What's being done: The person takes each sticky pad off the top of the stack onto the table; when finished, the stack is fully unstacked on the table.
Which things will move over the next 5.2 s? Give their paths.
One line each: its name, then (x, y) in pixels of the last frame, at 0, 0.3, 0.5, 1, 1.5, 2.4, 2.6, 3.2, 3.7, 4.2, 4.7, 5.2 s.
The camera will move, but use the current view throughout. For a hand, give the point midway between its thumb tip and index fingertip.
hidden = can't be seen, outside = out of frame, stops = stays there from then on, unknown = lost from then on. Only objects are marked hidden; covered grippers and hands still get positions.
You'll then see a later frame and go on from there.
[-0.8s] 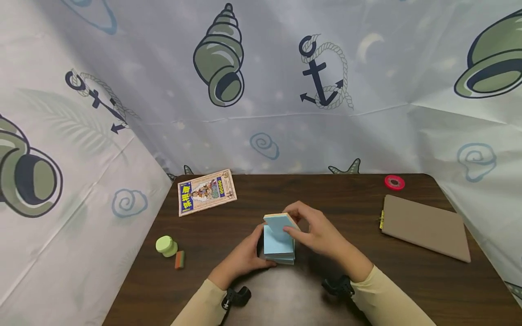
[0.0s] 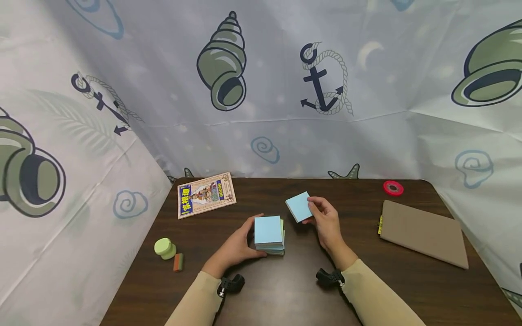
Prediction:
blue sticky pad: (300, 206) (299, 193) (293, 190) (288, 195) stops
blue sticky pad: (268, 230) (268, 228) (268, 228) (268, 228) (268, 228) (268, 228) (268, 228) (268, 227) (267, 227) (268, 227) (273, 222) (293, 209)
right hand: (300, 200) (298, 192) (291, 190) (287, 196) (284, 199) (274, 201) (270, 211) (267, 224) (267, 225) (267, 223) (274, 217) (293, 206)

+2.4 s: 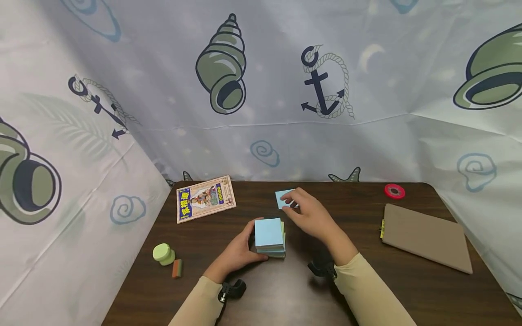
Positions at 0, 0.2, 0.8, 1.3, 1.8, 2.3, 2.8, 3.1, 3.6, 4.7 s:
blue sticky pad: (268, 232) (268, 232) (268, 232) (268, 232) (269, 231) (274, 226) (294, 213) (314, 201) (320, 199) (313, 198)
right hand: (275, 205) (271, 216) (268, 228) (267, 229) (268, 228) (275, 222) (294, 210) (313, 199) (317, 201) (310, 207)

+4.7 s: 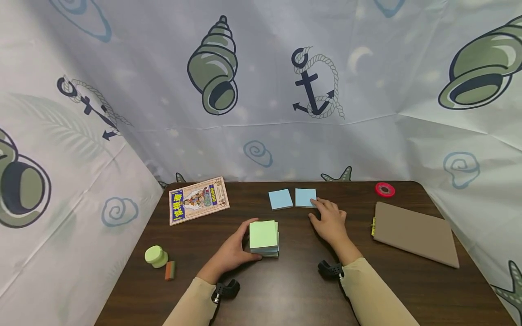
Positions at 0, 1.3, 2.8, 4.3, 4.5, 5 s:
green sticky pad: (263, 234) (262, 234) (269, 228) (334, 196) stops
right hand: (303, 206) (264, 225) (266, 227) (331, 196) stops

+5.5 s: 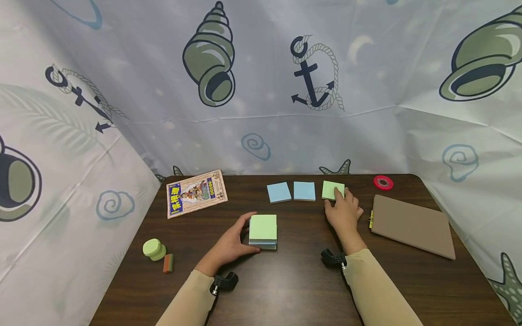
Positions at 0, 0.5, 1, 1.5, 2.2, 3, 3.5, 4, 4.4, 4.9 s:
green sticky pad: (263, 226) (263, 226) (263, 226) (263, 226) (264, 226) (266, 226) (278, 216) (300, 206) (296, 211) (292, 213)
right hand: (325, 193) (327, 190) (315, 186) (291, 197) (263, 223) (263, 225) (278, 212) (296, 208) (293, 209) (286, 215)

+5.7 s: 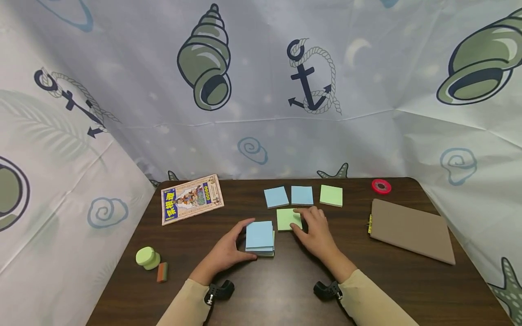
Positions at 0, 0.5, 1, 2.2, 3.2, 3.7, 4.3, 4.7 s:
blue sticky pad: (259, 234) (259, 234) (259, 234) (280, 228) (318, 217) stops
right hand: (285, 219) (272, 223) (263, 231) (284, 224) (315, 218) (311, 218) (313, 217) (305, 217)

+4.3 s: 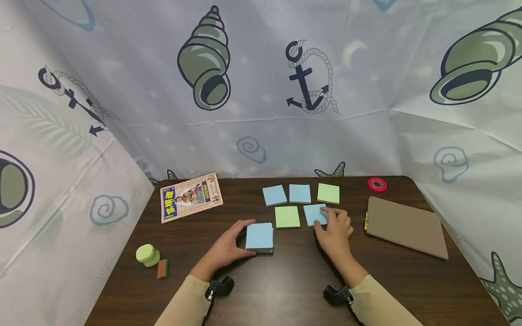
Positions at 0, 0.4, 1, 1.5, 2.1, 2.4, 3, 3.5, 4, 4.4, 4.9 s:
blue sticky pad: (259, 235) (259, 235) (259, 235) (259, 236) (260, 236) (263, 236) (276, 235) (290, 242) (289, 244) (287, 247) (283, 247)
right hand: (310, 215) (303, 215) (270, 224) (259, 233) (261, 233) (263, 235) (278, 229) (285, 229) (281, 231) (279, 233) (277, 229)

